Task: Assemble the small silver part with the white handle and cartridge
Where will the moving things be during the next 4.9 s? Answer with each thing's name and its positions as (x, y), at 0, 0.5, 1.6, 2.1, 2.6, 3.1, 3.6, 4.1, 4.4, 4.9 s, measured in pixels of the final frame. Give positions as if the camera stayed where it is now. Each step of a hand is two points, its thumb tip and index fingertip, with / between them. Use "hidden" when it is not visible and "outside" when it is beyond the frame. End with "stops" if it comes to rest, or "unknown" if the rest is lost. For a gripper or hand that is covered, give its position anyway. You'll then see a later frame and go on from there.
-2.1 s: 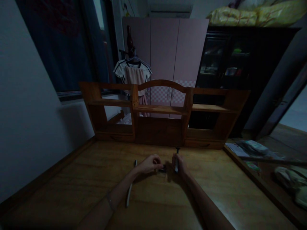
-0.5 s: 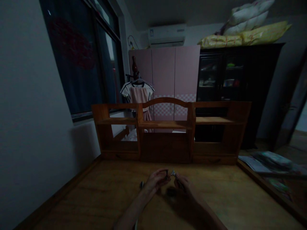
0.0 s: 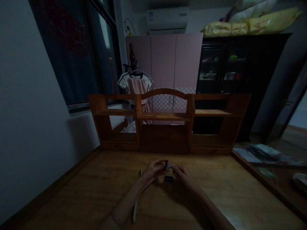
left hand: (164, 164)/(167, 160) (165, 165)/(168, 161) (166, 168)/(169, 162) (166, 167)/(168, 162) (166, 168)/(169, 163) (168, 170)/(170, 164) (165, 166)/(168, 161) stops
right hand: (174, 167)/(171, 173) (173, 167)/(170, 172) (172, 168)/(174, 178) (172, 169)/(175, 178) (171, 169)/(174, 179) (173, 172)/(175, 181) (174, 168)/(173, 179) stops

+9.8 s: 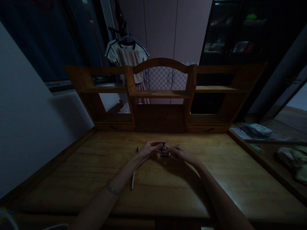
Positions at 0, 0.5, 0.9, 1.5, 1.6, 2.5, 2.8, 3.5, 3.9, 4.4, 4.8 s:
right hand: (169, 147)/(167, 156) (168, 148)/(170, 155) (169, 147)/(173, 155) (168, 148)/(172, 156) (168, 149)/(172, 156) (169, 151)/(168, 159) (169, 150)/(167, 157) (169, 146)/(171, 155) (168, 148)/(171, 156) (168, 149)/(170, 158) (169, 152)/(165, 159)

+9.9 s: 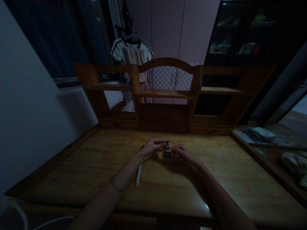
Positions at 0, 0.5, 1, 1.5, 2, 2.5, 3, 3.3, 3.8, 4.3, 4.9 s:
silver and black razor handle: (172, 148) (171, 149) (172, 150) (171, 149) (172, 148) (173, 148) (180, 141) (185, 136) (179, 146) (175, 149) (175, 149)
right hand: (172, 147)/(176, 156) (173, 149)/(172, 158) (172, 149)/(168, 156) (172, 148)/(170, 156) (172, 147)/(175, 155) (172, 148)/(173, 156) (181, 138)/(179, 147) (185, 131)/(182, 141) (179, 143)/(177, 152) (175, 148)/(176, 157) (175, 149)/(175, 158)

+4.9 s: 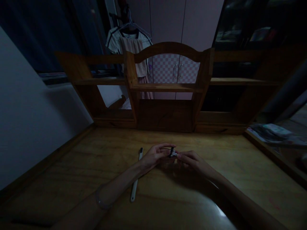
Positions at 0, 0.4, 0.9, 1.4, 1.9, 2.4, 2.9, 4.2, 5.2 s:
right hand: (179, 156)/(179, 166) (180, 155)/(178, 165) (180, 156)/(179, 166) (180, 158)/(178, 168) (180, 160)/(178, 168) (180, 158)/(176, 165) (179, 158)/(180, 167) (180, 163)/(177, 170) (179, 159)/(179, 166)

